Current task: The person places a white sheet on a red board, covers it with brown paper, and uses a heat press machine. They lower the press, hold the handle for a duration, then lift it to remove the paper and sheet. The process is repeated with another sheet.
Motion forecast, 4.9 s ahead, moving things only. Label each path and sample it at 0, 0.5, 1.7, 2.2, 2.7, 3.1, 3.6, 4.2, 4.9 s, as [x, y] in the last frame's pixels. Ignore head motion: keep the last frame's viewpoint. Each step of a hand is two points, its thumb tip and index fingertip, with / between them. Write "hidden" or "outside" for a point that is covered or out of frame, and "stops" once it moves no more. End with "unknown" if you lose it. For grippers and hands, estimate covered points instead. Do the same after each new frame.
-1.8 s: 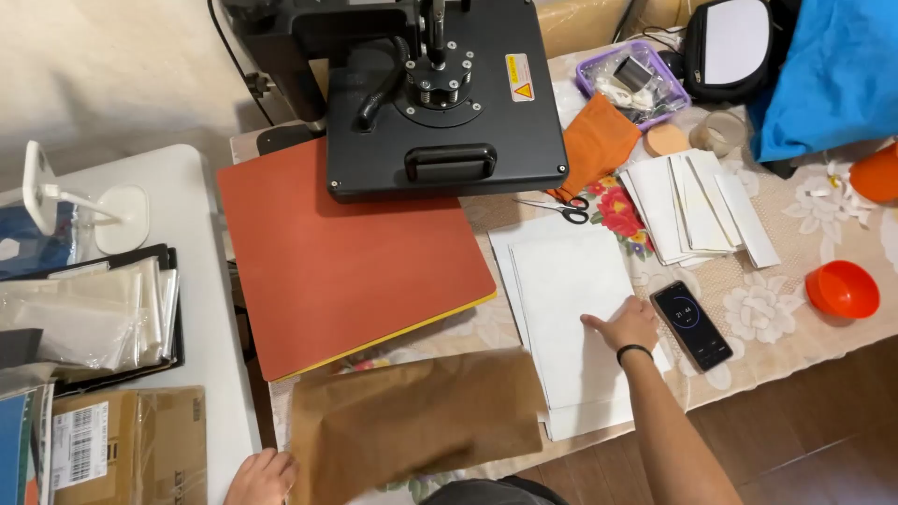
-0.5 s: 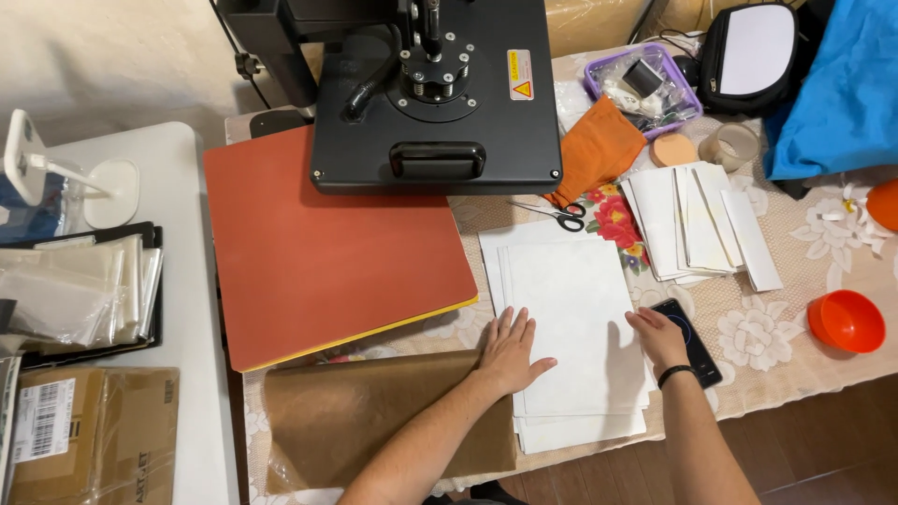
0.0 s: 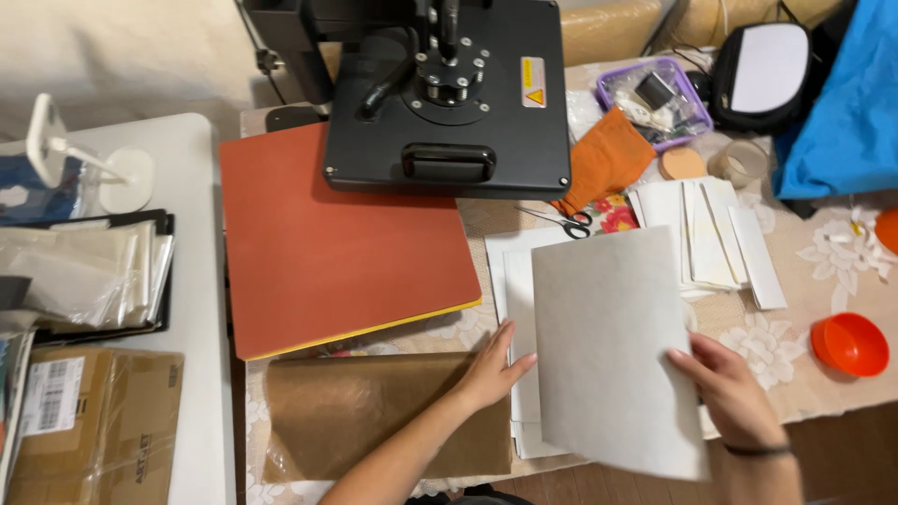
white paper sheet: [615, 351] [341, 351] [336, 226] stops
glossy brown paper: [382, 417] [382, 417] [382, 417] [382, 417] [385, 415] [389, 419] [388, 431] [347, 368] [334, 340]
white paper sheet: [521, 316] [521, 316] [521, 316] [521, 316] [521, 316] [521, 316] [521, 316] [521, 324] [546, 301]
left hand: [533, 355]/[512, 322] [284, 423]/[287, 404] [282, 241]/[281, 233] [287, 244]/[284, 236] [267, 471]/[292, 424] [272, 465]/[297, 432] [290, 495]/[301, 448] [216, 335]/[209, 318] [225, 245]/[214, 236]
right hand: [670, 355]/[659, 340] [410, 308]/[403, 299] [411, 271]/[421, 257] [422, 260]/[431, 249] [488, 464]/[471, 429] [497, 458]/[482, 432] [496, 475]/[479, 449] [486, 242]/[492, 231] [472, 325]/[496, 286]

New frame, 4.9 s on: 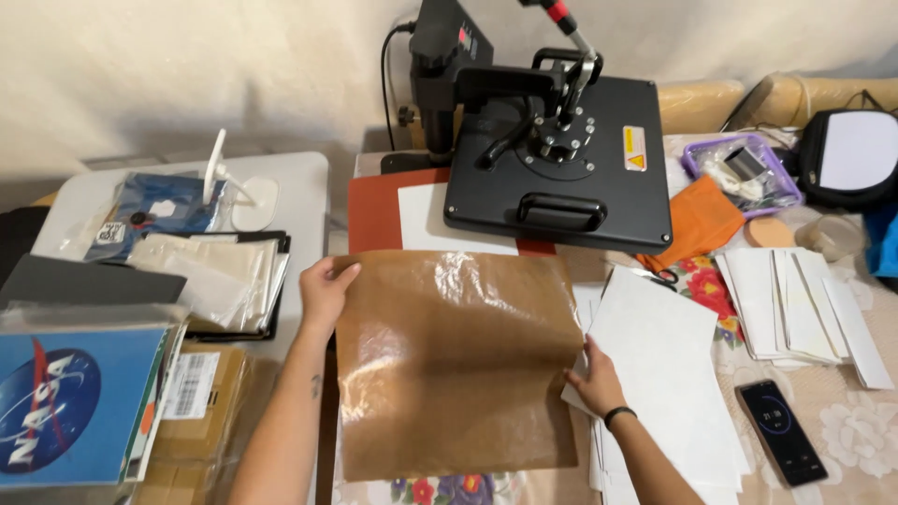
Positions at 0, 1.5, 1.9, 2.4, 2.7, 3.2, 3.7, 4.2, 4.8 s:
glossy brown paper: [457, 362] [455, 302] [433, 246] [432, 252] [443, 259] [448, 261] [438, 263] [439, 271] [342, 304]
black swing-away heat press: [558, 151] [558, 151] [558, 151] [558, 151] [558, 151] [558, 151] [558, 151] [558, 162] [536, 208]
left hand: [360, 267]/[351, 257] [369, 204]/[369, 203] [348, 170]/[349, 170] [354, 284]/[346, 268] [351, 293]/[343, 274] [350, 293]/[341, 278] [357, 304]/[337, 296] [368, 336]/[354, 326] [433, 248]/[424, 249]
right hand: [564, 368]/[588, 332] [599, 371]/[589, 371] [575, 306]/[573, 309] [580, 329]/[584, 329] [579, 329]/[583, 330] [575, 326]/[585, 325] [575, 221]/[598, 198] [576, 212]/[584, 201] [488, 260]/[496, 253]

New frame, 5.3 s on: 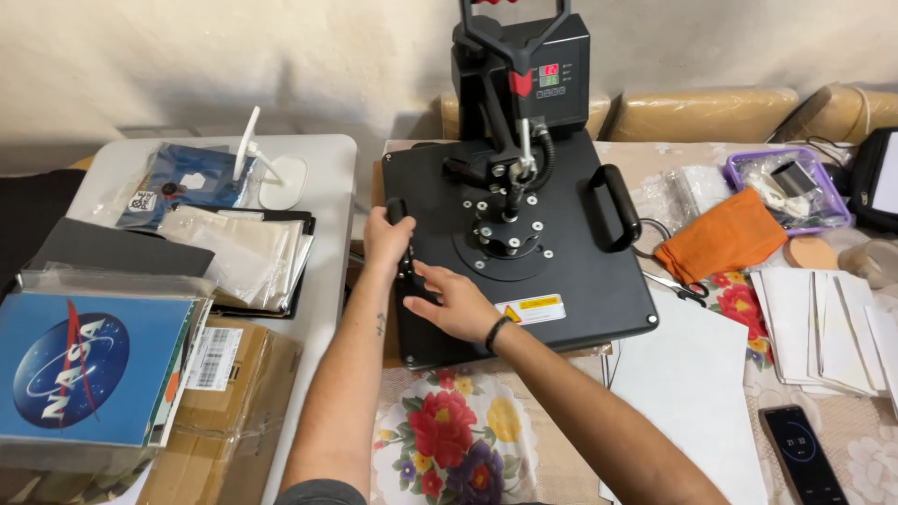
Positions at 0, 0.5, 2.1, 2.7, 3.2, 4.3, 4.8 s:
black swing-away heat press: [511, 241] [499, 244] [488, 247] stops
left hand: [415, 224]/[400, 218] [403, 218]/[386, 213] [382, 218]/[378, 197] [384, 220]/[377, 195] [390, 221]/[371, 196] [515, 263]/[488, 291] [524, 270]/[495, 284]
right hand: [414, 301]/[418, 262] [596, 211]/[617, 184] [420, 74]/[502, 59] [429, 272]/[495, 255] [460, 335]/[488, 316] [480, 321]/[486, 338] [479, 324]/[486, 330]

